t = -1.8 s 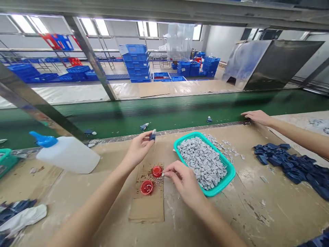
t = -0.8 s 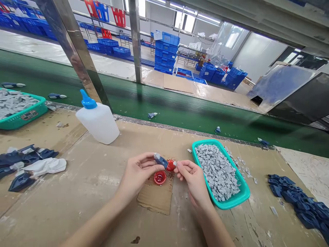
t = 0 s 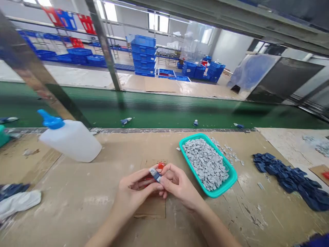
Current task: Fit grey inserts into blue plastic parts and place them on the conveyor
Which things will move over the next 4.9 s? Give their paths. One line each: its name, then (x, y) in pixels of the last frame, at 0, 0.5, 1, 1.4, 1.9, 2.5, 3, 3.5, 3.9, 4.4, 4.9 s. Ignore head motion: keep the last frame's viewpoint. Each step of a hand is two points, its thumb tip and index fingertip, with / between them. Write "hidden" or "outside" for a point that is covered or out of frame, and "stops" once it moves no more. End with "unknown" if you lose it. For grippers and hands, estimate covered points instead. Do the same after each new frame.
blue plastic part with grey tip: (156, 175) (138, 132) (138, 123) stops
blue plastic part with grey tip: (196, 123) (196, 123) (196, 123) (182, 119) (127, 165) (144, 177) (152, 177) (156, 185) (134, 168) (142, 124) (124, 124)
blue plastic part with grey tip: (239, 126) (239, 126) (239, 126) (239, 126) (239, 126) (239, 126) (239, 126) (239, 126) (239, 126) (239, 126) (211, 118)
small grey insert: hidden hidden hidden (192, 156) (165, 169) (161, 167) (157, 178) (157, 188) (146, 170) hidden hidden
left hand: (162, 184)/(162, 171) (151, 136)/(152, 128) (172, 118)/(171, 114) (182, 120)/(180, 116) (131, 169)/(128, 157) (145, 182)/(138, 176) (151, 183)/(146, 178) (155, 193)/(153, 187) (149, 173)/(143, 155) (149, 125)/(154, 119) (196, 121)/(195, 118)
right hand: (160, 179)/(163, 178) (204, 156)/(204, 158) (203, 152)/(199, 150) (192, 157)/(192, 161) (167, 168)/(168, 172) (161, 166)/(164, 169) (158, 177)/(160, 180) (154, 187)/(159, 182) (199, 157)/(197, 156) (204, 159)/(204, 161) (198, 157)/(200, 155)

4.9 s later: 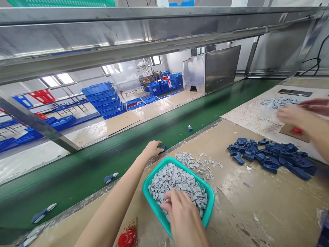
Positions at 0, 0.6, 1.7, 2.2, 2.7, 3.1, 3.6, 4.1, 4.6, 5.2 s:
blue plastic part with grey tip: (162, 148) (117, 170) (111, 234) (126, 232) (140, 237) (142, 243) (138, 241) (103, 239) (119, 168) (119, 168)
blue plastic part with grey tip: (190, 128) (190, 128) (190, 128) (190, 128) (190, 128) (190, 128) (190, 128) (190, 128) (190, 128) (128, 168)
left hand: (163, 147)/(163, 144) (110, 182)/(116, 172) outside outside outside outside outside outside/(83, 241) (114, 179)/(118, 160) (137, 162)/(136, 158)
right hand: (166, 204)/(164, 203) (168, 200)/(165, 203) outside outside outside outside outside (167, 205)/(170, 201) (170, 202)/(165, 197) (141, 240)/(139, 241)

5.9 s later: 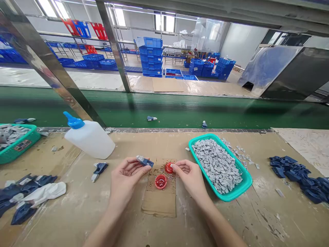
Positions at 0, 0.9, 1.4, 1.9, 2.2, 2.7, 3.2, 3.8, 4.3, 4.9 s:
blue plastic part with grey tip: (145, 162) (164, 172) (203, 154) (164, 122) (130, 119) stops
blue plastic part with grey tip: (100, 170) (100, 170) (100, 170) (100, 170) (99, 171) (99, 171) (101, 170) (124, 167) (161, 181) (176, 175)
small grey insert: (171, 165) (167, 173) (168, 159) hidden hidden hidden hidden hidden hidden hidden
small grey insert: hidden hidden hidden hidden hidden hidden (174, 165) (172, 166) (170, 178) (174, 177)
left hand: (150, 166)/(143, 159) (165, 177)/(159, 171) (168, 162)/(167, 147) (159, 126)/(161, 118) (131, 155)/(131, 150) (96, 176)/(96, 169) (92, 166)/(102, 166) (127, 171)/(124, 161) (159, 182)/(158, 175) (170, 179)/(172, 163)
right hand: (173, 165)/(174, 167) (168, 173)/(171, 175) (201, 157)/(197, 158) (208, 159)/(209, 159) (208, 162)/(209, 162) (212, 156)/(212, 156) (176, 165)/(176, 167) (172, 165)/(174, 171) (173, 178)/(174, 182) (176, 177)/(180, 178)

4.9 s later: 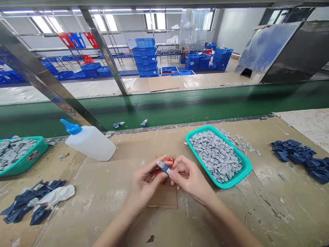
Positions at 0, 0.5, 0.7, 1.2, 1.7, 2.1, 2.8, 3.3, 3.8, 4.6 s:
blue plastic part with grey tip: (163, 167) (168, 118) (158, 113) (113, 125) stops
blue plastic part with grey tip: (144, 123) (144, 123) (144, 123) (143, 136) (143, 147) (134, 163) (148, 170) (152, 175) (158, 173) (144, 118)
small grey insert: hidden hidden hidden (182, 155) (174, 158) (169, 161) (165, 165) (160, 177) (164, 178) hidden
left hand: (166, 173)/(167, 158) (168, 126)/(166, 118) (160, 120)/(158, 114) (136, 121)/(132, 118) (147, 152)/(148, 144) (142, 167)/(136, 160) (155, 175)/(149, 168) (158, 180)/(155, 172) (164, 180)/(162, 168) (145, 122)/(143, 110)
right hand: (169, 171)/(175, 171) (204, 147)/(199, 142) (202, 149)/(199, 149) (184, 156)/(181, 157) (176, 160)/(172, 157) (170, 160)/(172, 163) (165, 165)/(168, 169) (157, 178)/(165, 180) (168, 172)/(171, 169) (208, 158)/(208, 157)

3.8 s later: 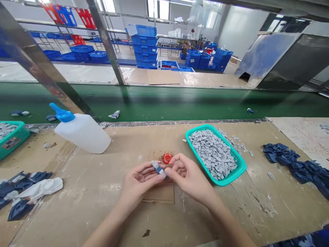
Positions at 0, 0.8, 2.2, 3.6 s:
white squeeze bottle with blue nozzle: (83, 132) (83, 132) (130, 139) (134, 139)
blue plastic part with grey tip: (158, 169) (143, 112) stops
left hand: (163, 176)/(161, 163) (144, 115)/(143, 103) (125, 149)/(135, 143) (128, 146)/(135, 136)
right hand: (168, 168)/(172, 165) (206, 156)/(205, 155) (218, 155)/(216, 152) (218, 156)/(213, 152)

